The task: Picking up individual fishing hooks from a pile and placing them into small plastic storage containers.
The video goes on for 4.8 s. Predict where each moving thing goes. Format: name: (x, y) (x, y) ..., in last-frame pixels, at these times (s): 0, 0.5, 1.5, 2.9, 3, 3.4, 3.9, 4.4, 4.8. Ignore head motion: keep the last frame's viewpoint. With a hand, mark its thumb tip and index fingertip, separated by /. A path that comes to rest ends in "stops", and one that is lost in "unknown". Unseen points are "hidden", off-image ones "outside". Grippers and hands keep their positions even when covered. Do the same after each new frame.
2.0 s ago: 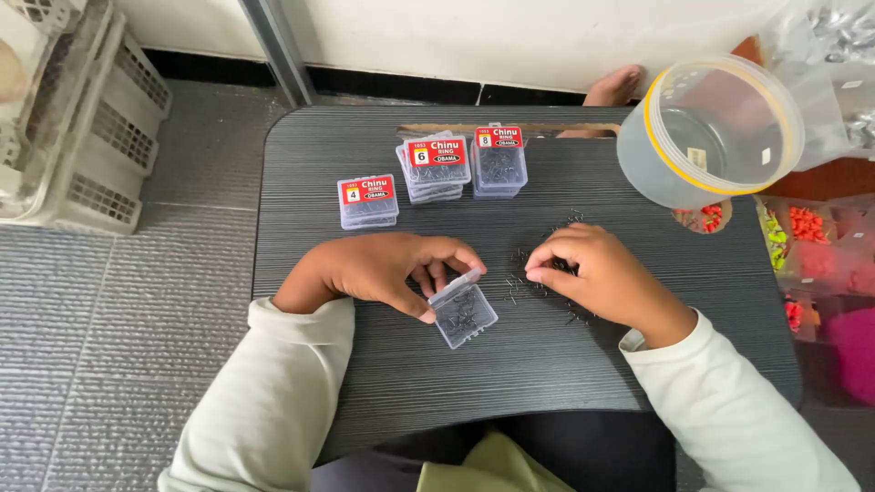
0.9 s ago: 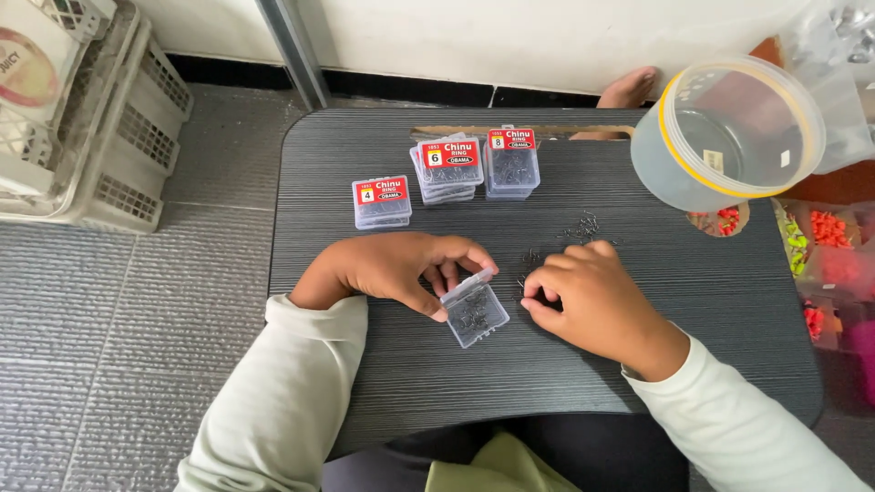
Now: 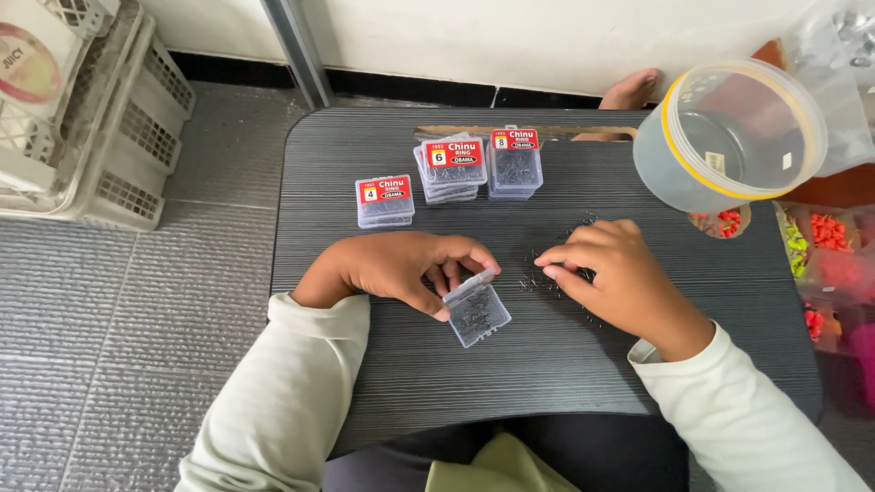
right hand: (550, 267)/(544, 262) (534, 285)/(532, 280) (531, 271)/(519, 269) (506, 306)/(500, 294) (540, 282)/(536, 276) (555, 306)/(552, 301) (541, 312)/(550, 307) (543, 278)/(538, 274) (542, 290)/(541, 284)

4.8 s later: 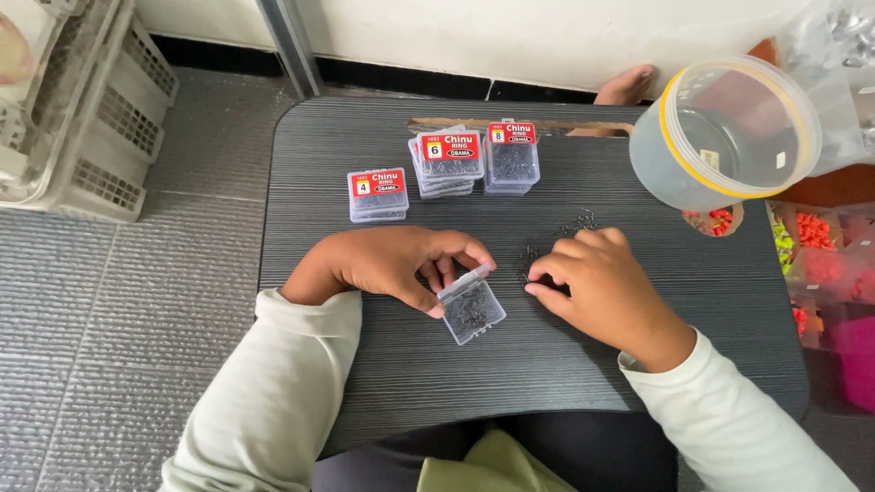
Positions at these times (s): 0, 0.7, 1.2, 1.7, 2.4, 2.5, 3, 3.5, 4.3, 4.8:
right hand: (537, 286)/(537, 281) (548, 291)/(547, 289) (550, 294)/(550, 288) (532, 282)/(521, 278) (545, 281)/(539, 278) (540, 277)/(535, 273) (541, 265)/(535, 260) (535, 287)/(530, 280) (530, 291)/(521, 273) (536, 274)/(531, 268)

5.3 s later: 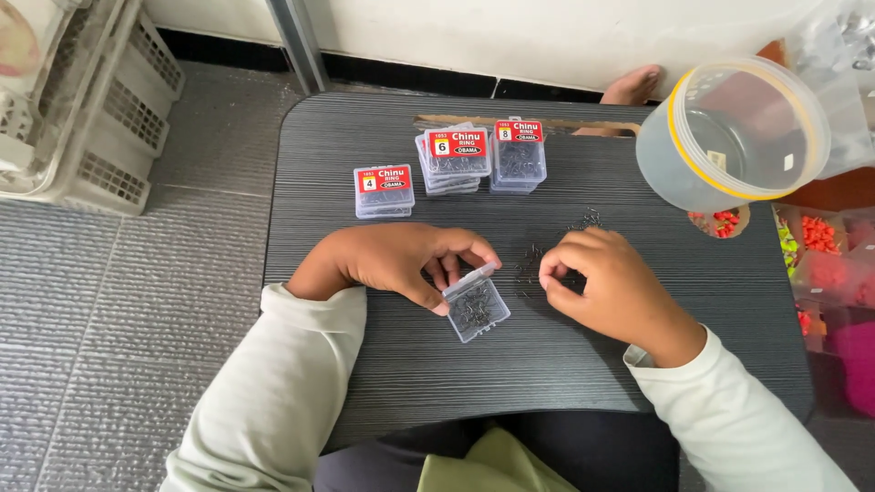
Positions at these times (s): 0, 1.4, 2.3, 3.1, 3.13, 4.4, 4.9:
right hand: (545, 279)/(546, 278) (518, 297)/(513, 296) (544, 277)/(550, 274) (608, 231)/(590, 223) (604, 234)/(586, 228) (542, 263)/(547, 266) (532, 275)/(525, 271)

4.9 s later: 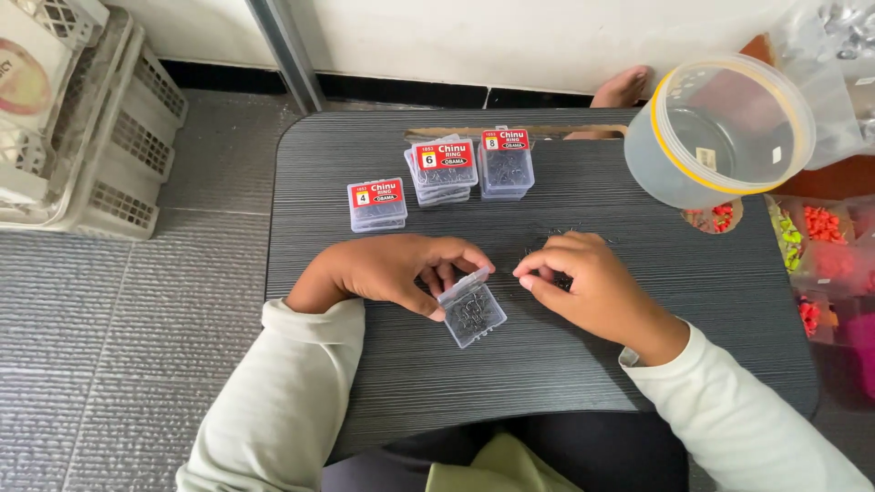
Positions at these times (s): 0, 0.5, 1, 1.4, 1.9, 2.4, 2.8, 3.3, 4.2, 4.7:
right hand: (525, 280)/(518, 275) (514, 293)/(514, 289) (520, 284)/(513, 281) (508, 279)/(505, 277) (540, 257)/(534, 256) (548, 244)/(541, 239) (533, 262)/(529, 256) (535, 258)/(531, 252) (538, 272)/(533, 267) (557, 249)/(552, 244)

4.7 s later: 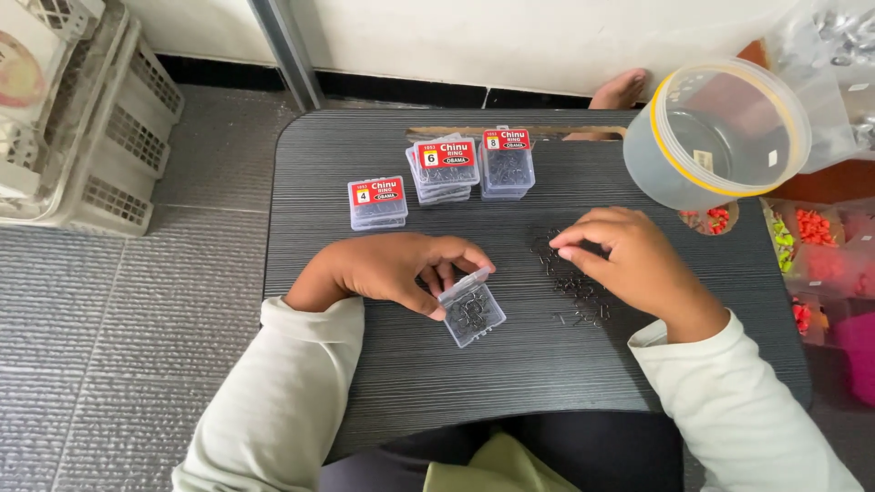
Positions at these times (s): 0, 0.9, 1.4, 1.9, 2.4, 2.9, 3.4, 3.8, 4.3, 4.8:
open clear plastic hook box: (472, 312) (508, 318) stops
left hand: (438, 317)/(487, 267) (493, 299)/(523, 266) (503, 288)/(515, 272) (498, 285)/(512, 275) (497, 289)/(513, 265) (501, 292)/(516, 267) (501, 294)/(515, 278) stops
right hand: (558, 250)/(552, 245) (579, 319)/(580, 317) (570, 320)/(587, 317) (573, 317)/(579, 324) (574, 312)/(578, 303) (552, 311)/(554, 306) (618, 313)/(617, 310) (598, 306)/(600, 308) (607, 305)/(600, 307) (597, 317)/(592, 310)

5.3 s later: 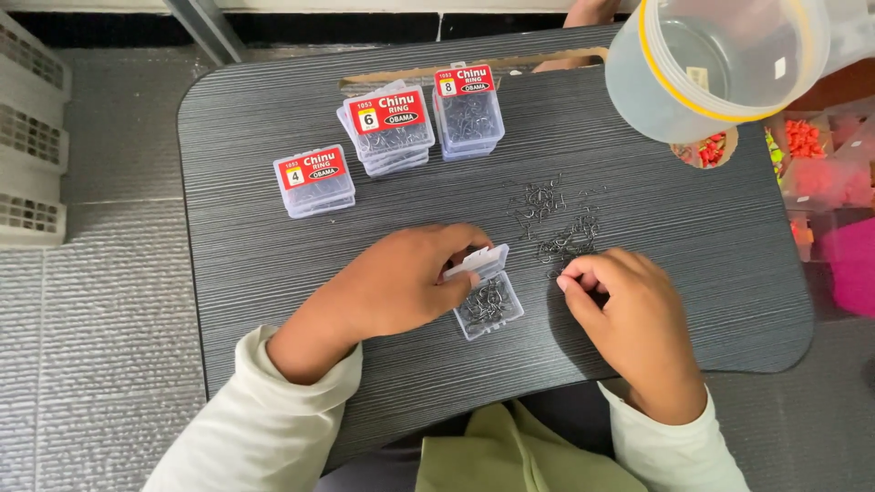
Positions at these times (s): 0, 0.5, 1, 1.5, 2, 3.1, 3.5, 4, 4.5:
small dark fishing hook: hidden hidden hidden hidden hidden (548, 272) (505, 313) stops
left hand: (471, 279)/(488, 257) (470, 281)/(485, 261) (470, 278)/(486, 240) (468, 279)/(486, 239) (468, 280)/(484, 262) (470, 281)/(490, 241) (484, 315)/(509, 287) (488, 314)/(488, 320) (489, 313)/(484, 322)
right hand: (567, 282)/(567, 282) (569, 279)/(564, 277) (562, 262)/(564, 252) (551, 280)/(546, 273) (608, 266)/(601, 259) (562, 272)/(559, 263) (517, 307)/(518, 309) (518, 308)/(518, 308) (521, 301)/(520, 304)

